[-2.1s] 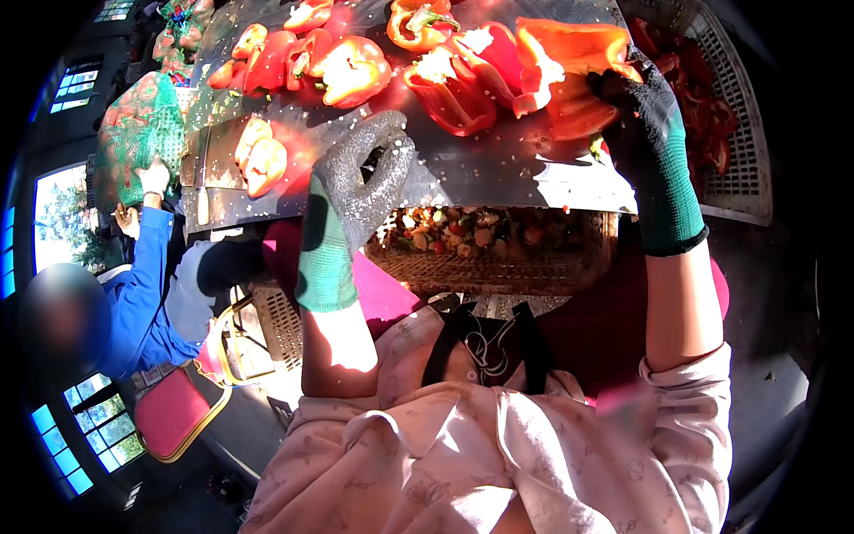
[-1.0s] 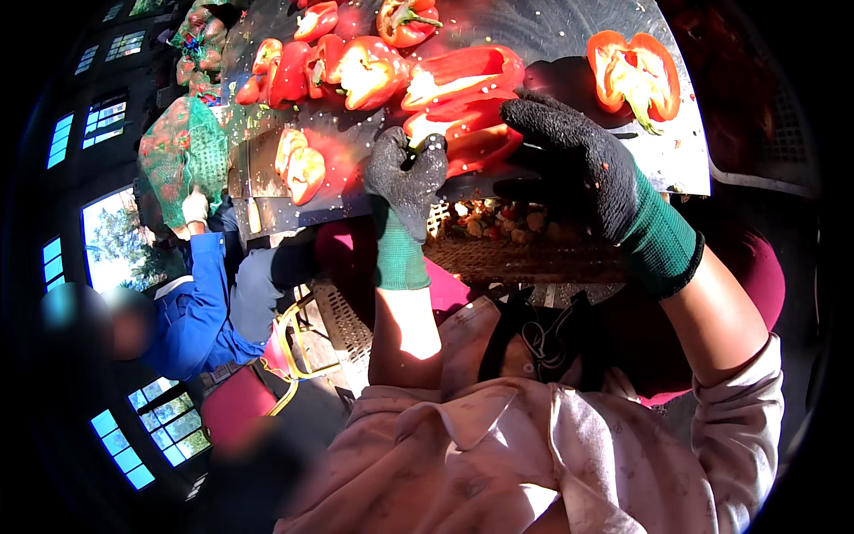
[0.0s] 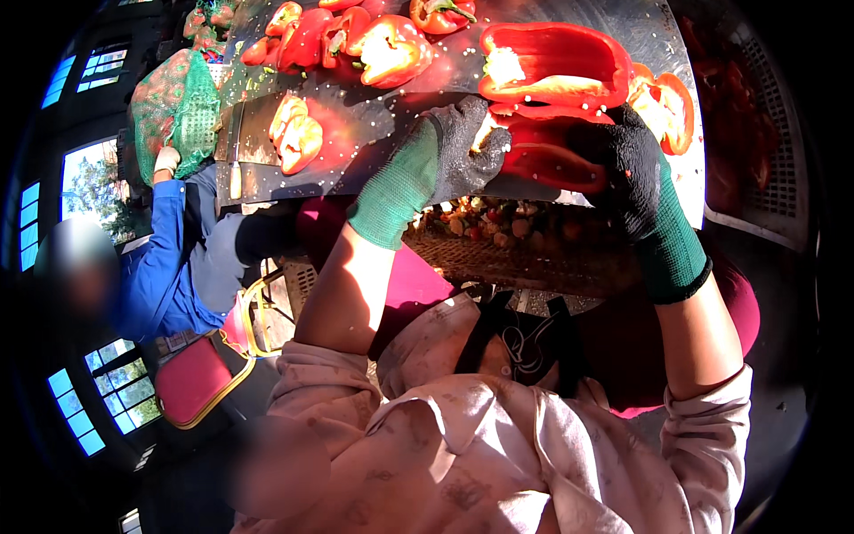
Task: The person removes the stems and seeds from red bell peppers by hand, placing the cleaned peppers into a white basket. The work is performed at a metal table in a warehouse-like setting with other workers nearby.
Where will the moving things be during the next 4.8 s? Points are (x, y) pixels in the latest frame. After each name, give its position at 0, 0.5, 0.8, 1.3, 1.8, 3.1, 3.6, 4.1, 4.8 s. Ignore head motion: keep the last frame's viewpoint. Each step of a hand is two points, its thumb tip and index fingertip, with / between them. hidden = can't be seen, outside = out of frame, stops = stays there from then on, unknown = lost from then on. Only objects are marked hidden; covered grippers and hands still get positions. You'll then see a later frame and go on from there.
long split red bell pepper: (554, 104) (555, 116) (551, 111) (579, 95) (555, 113) (599, 105) hidden hidden hidden
red bell pepper half: (663, 108) (663, 108) (663, 108) (663, 108) (663, 108) (663, 108) (663, 108) (637, 94) (552, 90)
left hand: (496, 139)/(474, 125) (447, 150)/(419, 119) (538, 75)/(505, 70) (529, 93)/(520, 89) (501, 88)/(487, 91) (511, 54)/(505, 35) (431, 143)/(408, 114) (586, 162)/(566, 124) (526, 82)/(523, 62)
right hand: (568, 159)/(554, 117) (580, 144)/(574, 99) (558, 136)/(568, 61) (601, 96)/(594, 78) (576, 104)/(569, 76) (599, 120)/(616, 68) unknown

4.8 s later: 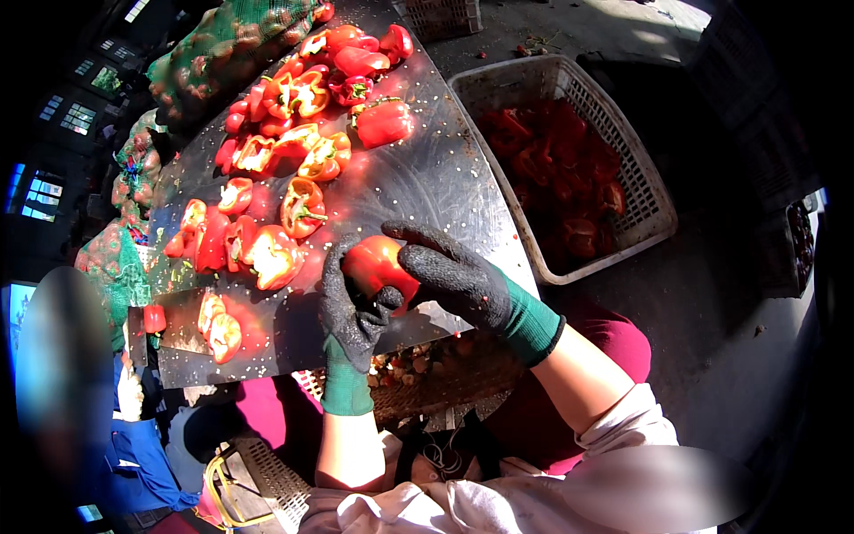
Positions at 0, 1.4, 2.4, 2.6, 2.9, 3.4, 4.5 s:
red bell pepper half: (379, 270) (429, 265) (414, 262) (415, 260) (421, 274) (395, 286) hidden
orange-red bell pepper half: (303, 207) (303, 207) (303, 207) (303, 207) (303, 207) (303, 207) (315, 192)
left hand: (365, 265)/(362, 244) (389, 312)/(389, 262) (396, 307)/(385, 268) (430, 305)/(415, 271) (418, 330)/(417, 322) (371, 375)/(363, 343) (316, 194)/(306, 182)
right hand: (410, 261)/(388, 236) (436, 279)/(415, 227) (422, 248)/(405, 235) (411, 260)/(395, 245) (410, 293)/(404, 260) (419, 282)/(380, 248) (489, 197)/(478, 168)

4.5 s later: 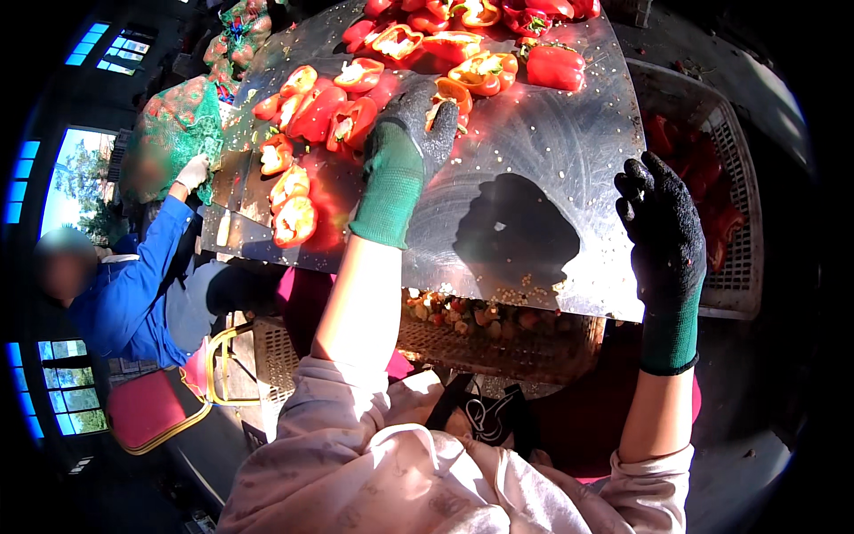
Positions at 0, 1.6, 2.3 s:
orange-red bell pepper half: (450, 104) (499, 278) (572, 241)
left hand: (452, 106)/(441, 89) (438, 365)/(453, 325) (502, 283)/(504, 237)
right hand: (649, 194)/(643, 159) (510, 284)/(474, 233) (573, 269)/(565, 203)

